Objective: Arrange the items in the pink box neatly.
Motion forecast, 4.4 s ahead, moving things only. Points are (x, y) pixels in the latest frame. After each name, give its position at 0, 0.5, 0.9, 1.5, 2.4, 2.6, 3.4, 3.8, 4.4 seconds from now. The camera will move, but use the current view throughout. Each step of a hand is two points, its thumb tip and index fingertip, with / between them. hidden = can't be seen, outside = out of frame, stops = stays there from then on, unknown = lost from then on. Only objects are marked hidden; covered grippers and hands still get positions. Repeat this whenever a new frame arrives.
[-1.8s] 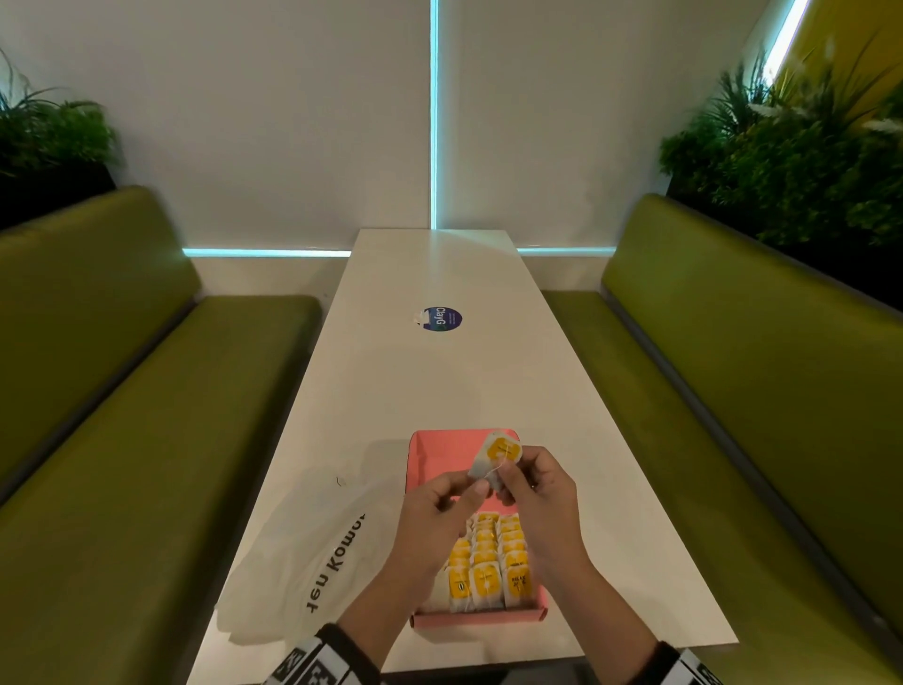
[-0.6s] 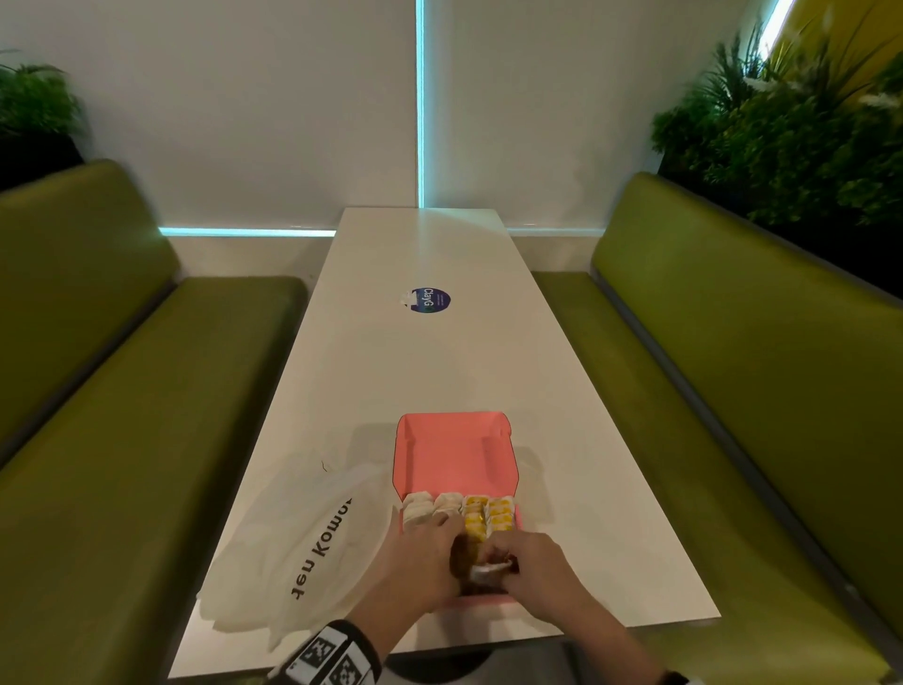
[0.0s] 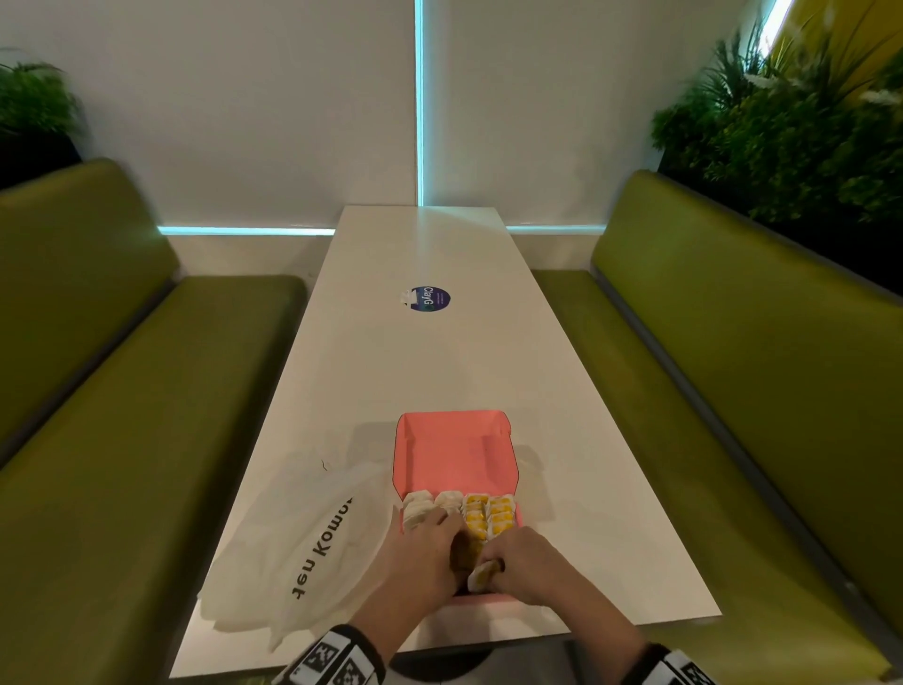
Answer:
left hand: (459, 561)/(459, 524) (462, 558)/(462, 519) (464, 561)/(469, 527) (439, 548)/(447, 523) (457, 505)/(445, 432) (453, 491)/(452, 458) (460, 483)/(457, 480) (463, 495)/(462, 467) (476, 510)/(473, 497)
right hand: (480, 574)/(472, 571) (474, 581)/(470, 579) (466, 583)/(478, 589) (488, 553)/(474, 543) (468, 484)/(468, 486) (480, 473)/(478, 475) (494, 486)/(485, 459) (469, 498)/(473, 494) (463, 505)/(470, 499)

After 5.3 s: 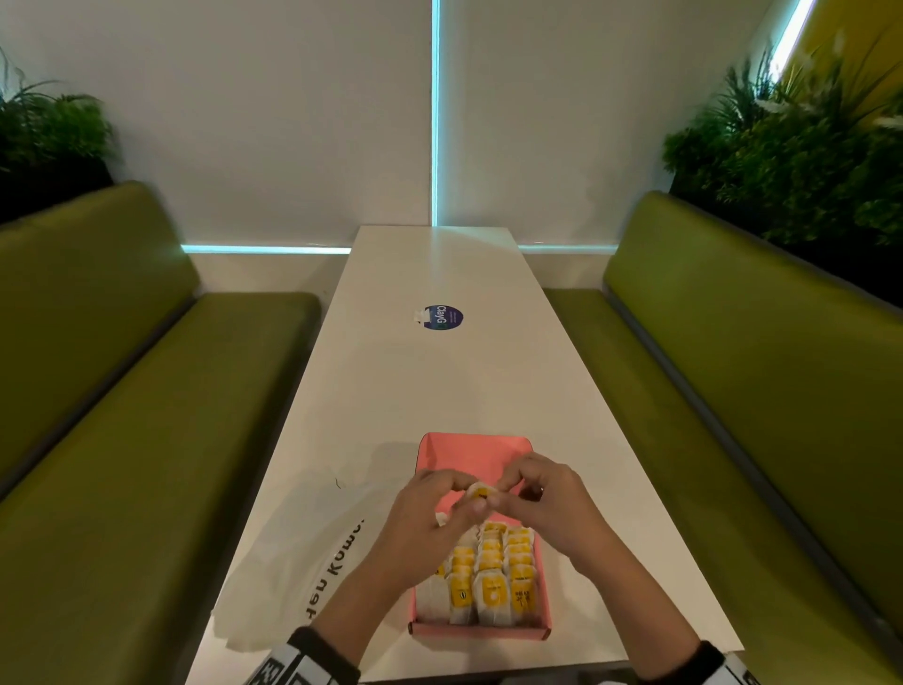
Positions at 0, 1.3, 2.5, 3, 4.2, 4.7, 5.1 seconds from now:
tea bag with yellow tag: (481, 496) (504, 485) (501, 475) (496, 468) (481, 473) (495, 556) (477, 609)
left hand: (488, 500)/(487, 493) (488, 517)/(490, 493) (501, 530)/(512, 505) (499, 511)/(492, 502) (473, 496)/(476, 481) (456, 584)/(464, 553) (453, 590)/(460, 562)
right hand: (484, 498)/(496, 500) (498, 483)/(500, 486) (498, 465)/(501, 478) (496, 461)/(494, 468) (482, 478)/(486, 471) (488, 570)/(493, 566) (472, 612)/(461, 609)

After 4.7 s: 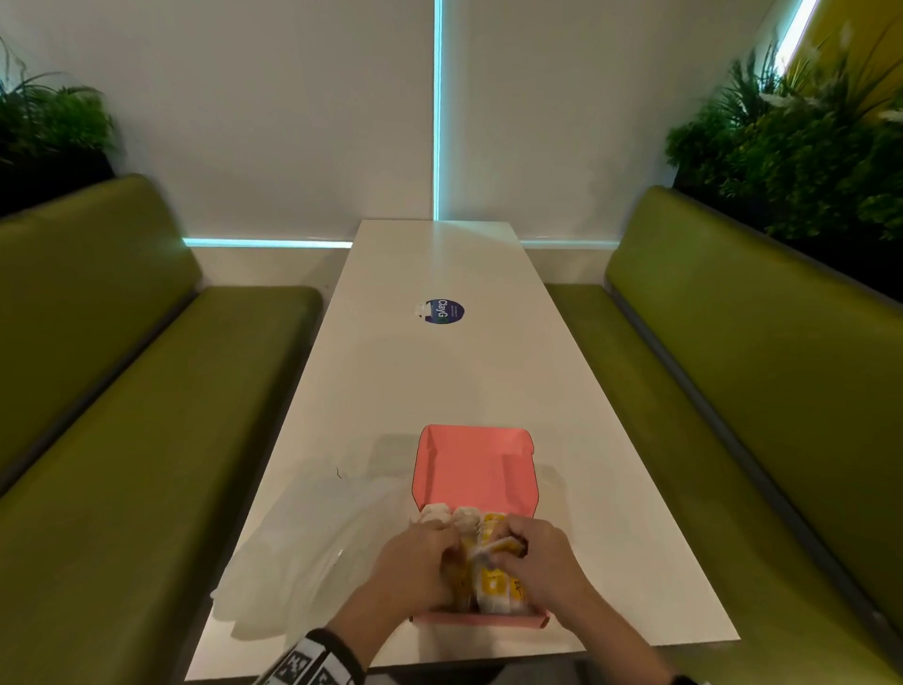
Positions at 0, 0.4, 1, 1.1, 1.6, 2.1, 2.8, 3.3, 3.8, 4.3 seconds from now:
pink cardboard box: (477, 523) (477, 523) (477, 523) (477, 523) (477, 523) (477, 523) (472, 520) (468, 448) stops
white plastic bag with black lettering: (310, 554) (310, 554) (310, 554) (310, 554) (310, 554) (310, 554) (310, 554) (310, 554) (310, 554) (299, 595)
tea bag with yellow tag: (494, 545) (476, 597) (465, 592) (464, 593) (464, 589) (461, 491) stops
left hand: (455, 573)/(463, 543) (453, 579)/(459, 552) (449, 575)/(463, 537) (448, 571)/(462, 536) (433, 629)/(451, 557) (444, 556)/(451, 546) outside/(422, 642) (439, 505)/(446, 510) (404, 528)/(404, 511) (293, 527)/(341, 481)
right hand: (488, 559)/(492, 555) (471, 600)/(460, 597) (465, 592)/(469, 599) (464, 592)/(472, 603) (462, 586)/(456, 562) (489, 536)/(478, 523) (533, 594)/(513, 593) (521, 506)/(512, 511) (517, 509)/(502, 490) (390, 523)/(362, 484)

